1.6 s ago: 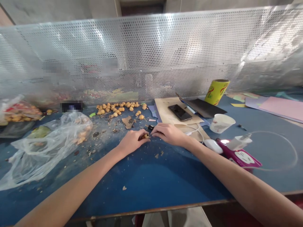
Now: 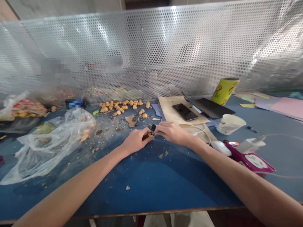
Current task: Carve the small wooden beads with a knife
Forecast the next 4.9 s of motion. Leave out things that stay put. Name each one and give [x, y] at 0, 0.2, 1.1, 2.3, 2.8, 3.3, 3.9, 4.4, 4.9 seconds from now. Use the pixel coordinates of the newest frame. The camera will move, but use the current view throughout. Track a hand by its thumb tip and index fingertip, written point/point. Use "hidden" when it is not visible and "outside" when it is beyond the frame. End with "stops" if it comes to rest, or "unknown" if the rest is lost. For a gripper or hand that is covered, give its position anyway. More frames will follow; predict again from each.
small tan gourd-shaped wooden bead: [150, 135] [150, 135] [150, 135] [149, 131] [162, 128] [160, 141] [155, 147] [156, 146] [162, 132]
small metal carving knife: [154, 134] [154, 134] [155, 134] [164, 135] hidden hidden hidden hidden hidden
left hand: [154, 138]/[152, 136] [154, 138]/[152, 136] [154, 138]/[152, 136] [153, 134]/[153, 129] [161, 120]/[162, 118] [152, 106]/[155, 105] unknown
right hand: [156, 133]/[157, 136] [157, 132]/[158, 135] [158, 132]/[158, 135] [162, 131]/[159, 122] [163, 133]/[163, 132] [164, 145]/[161, 143] [154, 150]/[158, 148] [154, 149]/[158, 148] [159, 134]/[160, 133]

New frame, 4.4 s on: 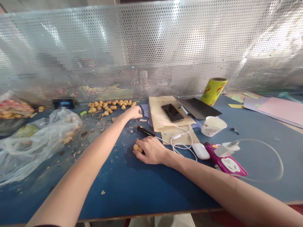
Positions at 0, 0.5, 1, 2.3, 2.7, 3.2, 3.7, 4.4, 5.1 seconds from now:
small tan gourd-shaped wooden bead: [138, 148] [143, 134] [142, 136] [143, 138] [143, 138] [144, 141] [144, 144] [142, 142] hidden
thin pale pick: hidden [142, 120] [138, 131] [137, 137] [137, 138] [138, 141] [138, 144] [137, 141] hidden
left hand: [141, 116]/[141, 116] [141, 122]/[142, 121] [135, 134]/[137, 132] [136, 139]/[140, 134] [136, 140]/[141, 135] [137, 142]/[142, 137] [136, 145]/[143, 140] [136, 143]/[142, 139] [142, 156]/[144, 154]
right hand: [135, 151]/[140, 150] [139, 137]/[141, 135] [139, 140]/[139, 134] [140, 142]/[144, 139] [140, 142]/[145, 139] [140, 145]/[145, 142] [139, 148]/[145, 147] [137, 146]/[141, 147] [139, 153]/[146, 159]

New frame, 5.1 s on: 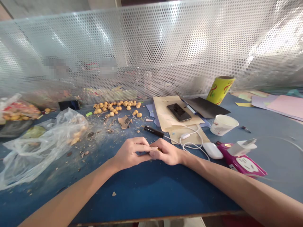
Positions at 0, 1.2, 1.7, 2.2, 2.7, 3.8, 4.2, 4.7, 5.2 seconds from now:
small tan gourd-shaped wooden bead: hidden [152, 136] [153, 138] [152, 140] [153, 138] [150, 142] [150, 144] [152, 141] [153, 139]
left hand: [153, 157]/[156, 154] [144, 138]/[149, 134] [144, 138]/[147, 134] [146, 139]/[146, 143] [146, 140]/[149, 139] [145, 145]/[143, 147] [145, 146]/[144, 146] [148, 145]/[148, 146] [146, 142]/[150, 136]
right hand: [150, 153]/[157, 159] [149, 141]/[149, 131] [149, 142]/[151, 137] [150, 143]/[152, 138] [151, 142]/[153, 137] [149, 146]/[152, 142] [149, 147]/[152, 143] [151, 145]/[152, 143] [151, 142]/[153, 140]

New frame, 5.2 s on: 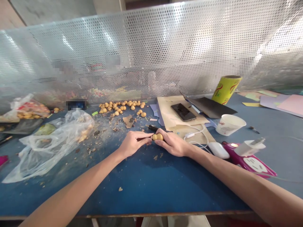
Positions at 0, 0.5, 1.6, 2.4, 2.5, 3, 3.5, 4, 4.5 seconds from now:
left hand: [151, 140]/[155, 135] [152, 142]/[157, 137] [152, 142]/[157, 137] [151, 143]/[156, 138] [151, 142]/[155, 138] [151, 139]/[156, 132] [152, 137]/[155, 133] [153, 141]/[156, 138] [157, 143]/[159, 140]
right hand: [156, 141]/[158, 139] [157, 143]/[158, 141] [156, 143]/[159, 141] [156, 145]/[158, 142] [156, 145]/[158, 142] [156, 142]/[157, 138] [155, 143]/[155, 137] [153, 142]/[157, 142] [153, 138]/[159, 148]

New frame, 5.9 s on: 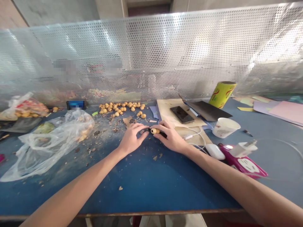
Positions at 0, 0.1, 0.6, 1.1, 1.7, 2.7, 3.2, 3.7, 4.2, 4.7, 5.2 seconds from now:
small tan gourd-shaped wooden bead: [155, 131] [154, 133] [135, 124] [141, 129] [147, 136] [147, 136] [148, 137] stops
small metal carving knife: hidden hidden hidden hidden [160, 135] [154, 133] [155, 138] stops
left hand: [148, 133]/[150, 128] [152, 136]/[153, 127] [139, 126]/[140, 124] [145, 131]/[145, 127] [152, 141]/[151, 135] [151, 140]/[151, 134] [153, 142]/[154, 136] [152, 142]/[149, 140] stops
right hand: [156, 134]/[152, 128] [154, 136]/[151, 131] [160, 132]/[156, 127] [160, 141]/[163, 140] [162, 139]/[164, 141] [159, 133]/[153, 133] [157, 139]/[154, 139] [158, 140]/[155, 141] stops

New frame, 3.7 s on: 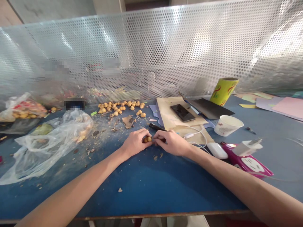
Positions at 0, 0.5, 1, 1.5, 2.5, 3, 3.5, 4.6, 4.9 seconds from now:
right hand: [158, 140]/[155, 141] [158, 140]/[156, 141] [158, 141]/[156, 142] [159, 141]/[157, 142] [158, 141]/[157, 142] [159, 139]/[157, 142] [158, 138]/[155, 138] [157, 137]/[150, 128] [158, 136]/[151, 128]

